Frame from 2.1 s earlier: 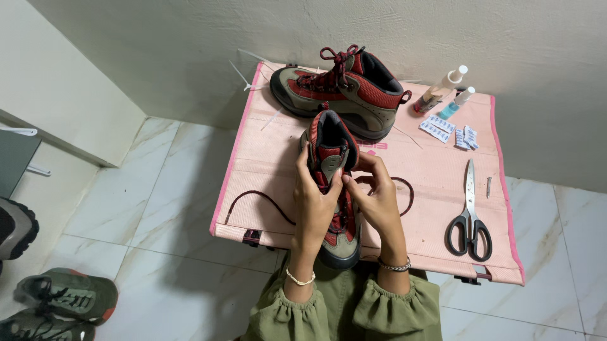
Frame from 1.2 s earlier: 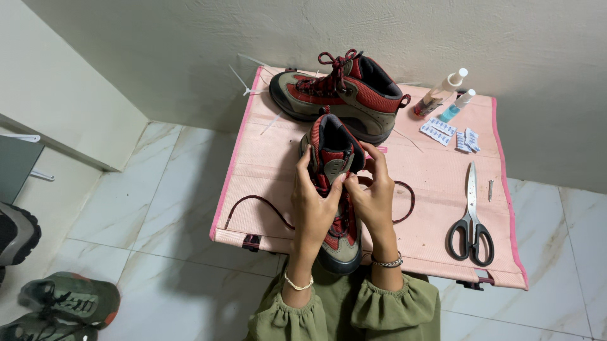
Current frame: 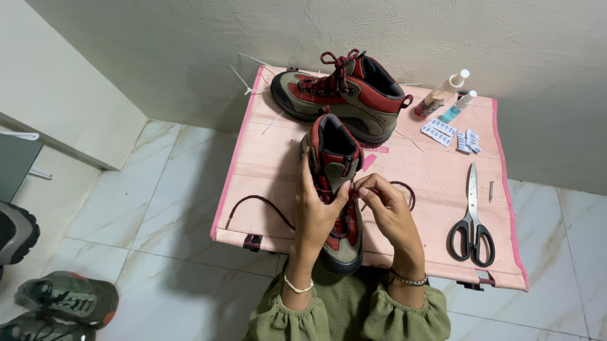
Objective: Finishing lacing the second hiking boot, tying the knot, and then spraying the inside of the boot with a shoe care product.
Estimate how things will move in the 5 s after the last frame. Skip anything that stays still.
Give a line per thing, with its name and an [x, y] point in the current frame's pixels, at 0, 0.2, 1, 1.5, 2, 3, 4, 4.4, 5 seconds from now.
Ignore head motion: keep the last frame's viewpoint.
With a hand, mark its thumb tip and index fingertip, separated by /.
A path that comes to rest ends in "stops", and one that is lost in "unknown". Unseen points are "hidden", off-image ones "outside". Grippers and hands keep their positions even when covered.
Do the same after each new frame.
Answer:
dark red shoelace: [346, 207] [346, 202] [338, 203] [337, 201] [339, 201] [336, 201] [308, 200] [312, 217] [327, 199]
left hand: [346, 183]/[306, 150] [339, 179]/[307, 151] [323, 189]/[315, 196] [312, 193]/[310, 201] [321, 199]/[319, 190] [324, 193]/[321, 190] [267, 185]/[276, 177] [246, 184]/[260, 181] [310, 197]/[313, 195]
right hand: [360, 188]/[359, 198] [361, 186]/[358, 197] [419, 178]/[405, 191] [420, 174]/[407, 186] [418, 177]/[405, 187] [409, 171]/[403, 160] [313, 201]/[319, 199] [342, 191]/[341, 179] [347, 173]/[342, 144]

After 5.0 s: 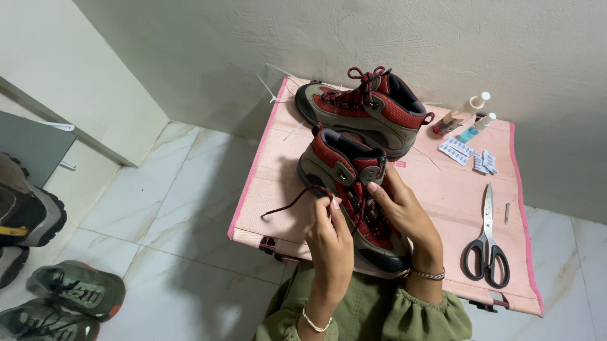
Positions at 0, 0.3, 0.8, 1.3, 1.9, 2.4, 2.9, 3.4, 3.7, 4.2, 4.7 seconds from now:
red and grey hiking boot: [358, 200] [366, 197] [374, 188] [376, 186] [374, 186] [374, 187] [371, 187] [368, 190] stops
dark red shoelace: [353, 207] [362, 201] [369, 193] [391, 186] [366, 179] [385, 185] [383, 187] [377, 192] [373, 191] [370, 190] [366, 189]
left hand: [333, 203]/[336, 202] [359, 212]/[362, 208] [386, 219]/[382, 196] [390, 208]/[377, 185] [384, 220]/[370, 183] [378, 206]/[376, 183] [377, 195]/[373, 171] [370, 189]/[369, 180] [364, 189]/[362, 181] [363, 188]/[361, 182] [360, 184]/[361, 181]
right hand: [370, 184]/[366, 156] [386, 179]/[380, 155] [379, 196]/[378, 189] [427, 200]/[421, 179] [368, 178]/[368, 173] [400, 190]/[395, 182] [391, 190]/[389, 192] [385, 195]/[387, 199] [380, 198]/[381, 204] [378, 201]/[380, 206] [369, 194]/[371, 193]

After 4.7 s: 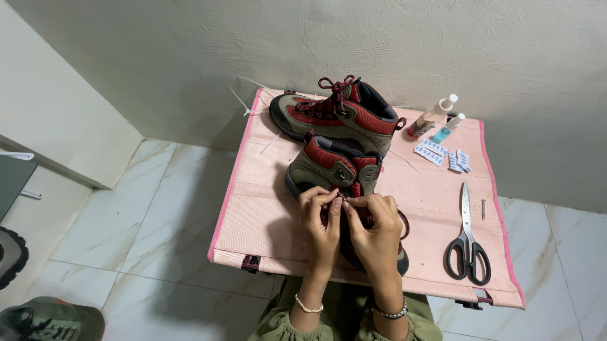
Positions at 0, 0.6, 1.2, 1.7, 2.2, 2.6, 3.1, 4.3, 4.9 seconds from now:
red and grey hiking boot: [345, 202] [347, 202] [346, 202] [349, 203] [348, 203] [348, 204] [348, 204] [341, 216] [338, 219]
dark red shoelace: [343, 200] [339, 198] [347, 203] [340, 200] [346, 204] [333, 192] [351, 203] [362, 236] [362, 236]
left hand: [337, 195]/[338, 192] [286, 189]/[292, 190] [331, 202]/[328, 200] [247, 199]/[250, 198] [329, 203]/[332, 206] [251, 202]/[259, 202] [338, 201]/[340, 184] [343, 220]/[304, 204] [356, 214]/[297, 199]
right hand: [346, 205]/[349, 204] [344, 203]/[350, 197] [344, 223]/[351, 197] [336, 232]/[353, 195] [334, 239]/[352, 197] [344, 222]/[353, 197] [345, 226]/[354, 196] [340, 233]/[360, 186] [356, 214]/[351, 203]

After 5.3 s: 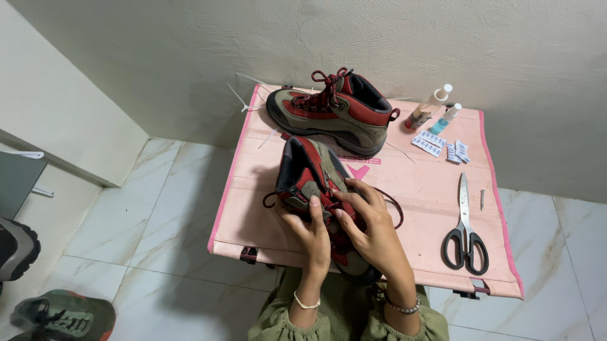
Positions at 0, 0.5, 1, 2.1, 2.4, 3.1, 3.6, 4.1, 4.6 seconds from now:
red and grey hiking boot: [329, 207] [329, 206] [336, 208] [353, 202] [359, 205] [335, 208] [331, 208] stops
dark red shoelace: [332, 211] [331, 208] [338, 207] [360, 210] [370, 206] [343, 204] [353, 221] [345, 206] [333, 204]
left hand: [316, 194]/[274, 192] [307, 201]/[301, 198] [329, 207]/[329, 200] [353, 216]/[353, 215] [362, 220]/[360, 220] [327, 208]/[332, 214] [328, 223]/[323, 233] [325, 206]/[334, 209] [320, 204]/[320, 197]
right hand: [338, 212]/[332, 193] [347, 205]/[347, 197] [368, 195]/[355, 176] [374, 202]/[359, 192] [392, 192]/[384, 178] [391, 193]/[382, 168] [433, 195]/[451, 182] [378, 196]/[373, 178] [342, 208]/[340, 200]

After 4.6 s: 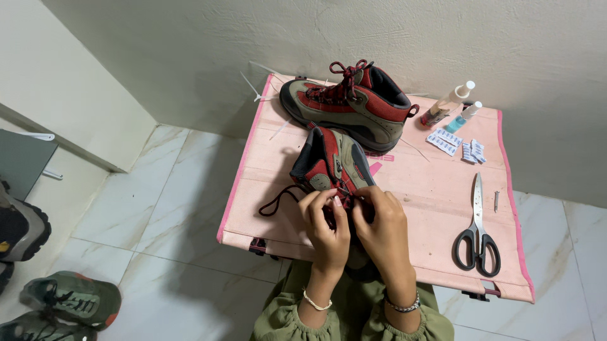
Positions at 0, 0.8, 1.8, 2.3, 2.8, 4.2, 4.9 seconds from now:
red and grey hiking boot: [344, 199] [345, 199] [343, 194] [345, 195] [347, 194] [353, 201] [356, 202]
dark red shoelace: [347, 199] [347, 204] [349, 196] [350, 194] [349, 190] [358, 195] [363, 197]
left hand: [334, 198]/[334, 191] [336, 195]/[332, 187] [341, 195]/[338, 184] stops
right hand: [356, 203]/[355, 194] [352, 219]/[355, 221] [356, 199]/[356, 195] [354, 193]/[354, 193] [351, 187]/[349, 176] [401, 179]/[395, 176] [442, 177]/[431, 178]

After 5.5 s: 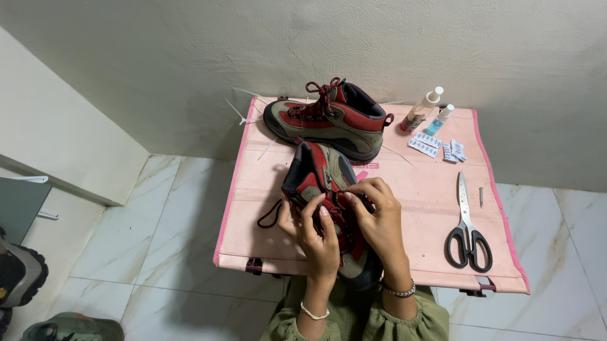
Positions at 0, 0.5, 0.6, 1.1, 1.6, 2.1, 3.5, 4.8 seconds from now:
dark red shoelace: [341, 204] [346, 201] [346, 202] [353, 214] [356, 212] [354, 221] [354, 221] [340, 223]
left hand: [323, 210]/[324, 198] [328, 209]/[330, 198] [326, 209]/[328, 199] [342, 206]/[301, 190] [346, 204]/[310, 185] [353, 186]/[305, 168] [343, 190]/[307, 176] [316, 199]/[309, 202]
right hand: [344, 193]/[344, 189] [417, 186]/[412, 186] [409, 183]/[406, 182] [363, 189]/[363, 192] [370, 185]/[367, 187] [356, 184]/[355, 166] [351, 192]/[352, 172] [355, 187]/[354, 190]

